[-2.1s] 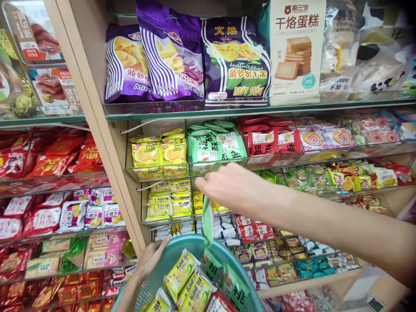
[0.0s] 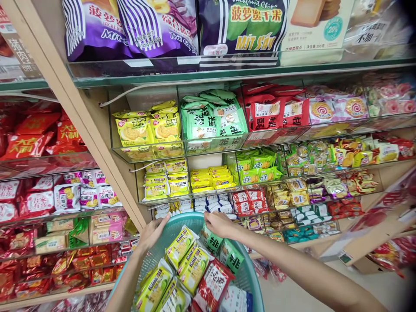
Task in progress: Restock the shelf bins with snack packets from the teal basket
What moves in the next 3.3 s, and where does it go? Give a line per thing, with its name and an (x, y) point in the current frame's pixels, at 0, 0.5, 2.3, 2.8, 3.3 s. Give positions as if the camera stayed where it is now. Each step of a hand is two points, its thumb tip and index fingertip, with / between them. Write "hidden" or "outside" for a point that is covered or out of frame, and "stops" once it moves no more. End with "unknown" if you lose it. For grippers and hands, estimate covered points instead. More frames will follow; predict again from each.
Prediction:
teal plastic basket: (190, 272) (191, 272) (207, 278) (238, 279) (238, 283)
mint green snack packet: (212, 240) (215, 242) (222, 238) (233, 230) (233, 235)
left hand: (169, 216)/(169, 225) (170, 216)/(170, 225) (173, 225)/(171, 235) (181, 237)/(180, 247) (184, 242)/(178, 260)
right hand: (209, 222)/(206, 222) (214, 224)/(211, 224) (267, 289)/(261, 292) (285, 259)/(283, 256) (290, 267)/(286, 262)

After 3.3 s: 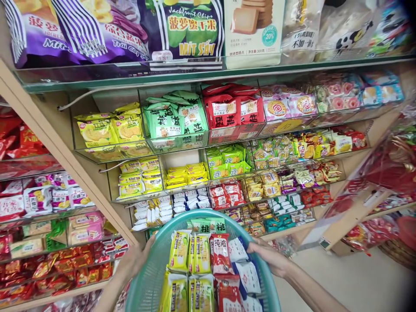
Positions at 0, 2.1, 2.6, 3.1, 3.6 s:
teal plastic basket: (203, 269) (190, 239) stops
mint green snack packet: (202, 227) (182, 230) stops
left hand: (156, 236)/(151, 253) (173, 208)/(173, 213) stops
right hand: (249, 251)/(247, 247) (179, 118)/(181, 120) (173, 118)/(178, 120) (164, 122)/(168, 116) (161, 133)/(167, 122)

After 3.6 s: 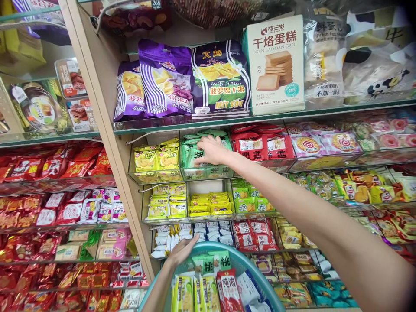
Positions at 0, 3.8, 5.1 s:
teal plastic basket: (211, 286) (208, 278) (208, 278)
mint green snack packet: hidden (206, 134) (215, 134)
right hand: (194, 162)/(199, 153) (208, 136)/(205, 134) (226, 134)/(225, 133)

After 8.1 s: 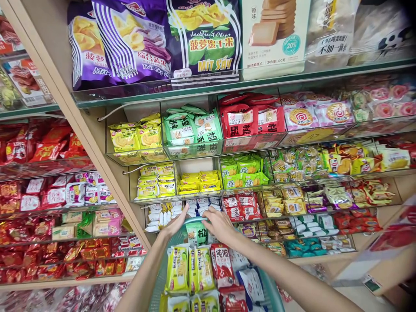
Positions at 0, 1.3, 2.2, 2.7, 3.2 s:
teal plastic basket: (211, 276) (222, 286) (226, 259) (236, 304) outside
mint green snack packet: (198, 233) (213, 238) (234, 240) (252, 259) (293, 308)
left hand: (186, 207)/(193, 219) (204, 206)/(210, 221) unknown
right hand: (204, 221)/(203, 222) (217, 218)/(214, 235) (241, 222)/(233, 227) (260, 242)/(247, 254) (310, 302)/(286, 306)

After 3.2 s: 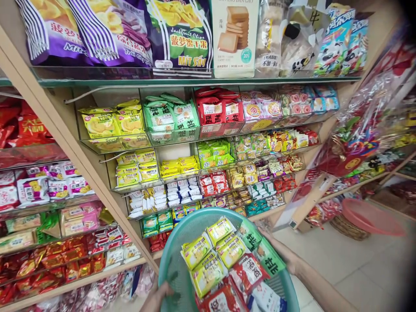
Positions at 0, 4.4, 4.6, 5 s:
teal plastic basket: (224, 269) hidden hidden (249, 223)
red snack packet: hidden (217, 99) (231, 98) (231, 173)

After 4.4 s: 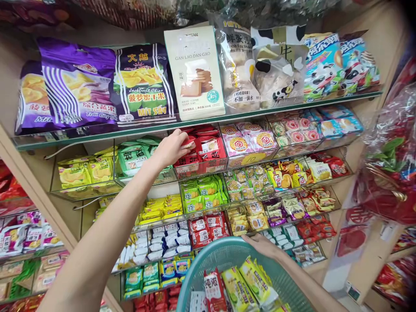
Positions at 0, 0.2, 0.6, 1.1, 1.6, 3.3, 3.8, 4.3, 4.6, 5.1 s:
teal plastic basket: hidden hidden (249, 310) outside outside outside outside outside stops
red snack packet: (189, 141) (192, 144) (212, 228) (223, 239) (237, 260) (246, 261) (249, 259) (256, 268) (260, 291) (267, 285)
left hand: (193, 147)/(188, 144) (193, 154)/(188, 143) (216, 226)/(211, 219) (228, 237)/(223, 232) (234, 250)/(233, 256) (243, 263)/(243, 258) (241, 256)/(241, 254) (241, 242)/(241, 241) (248, 263)/(248, 262) (274, 291)/(268, 268)

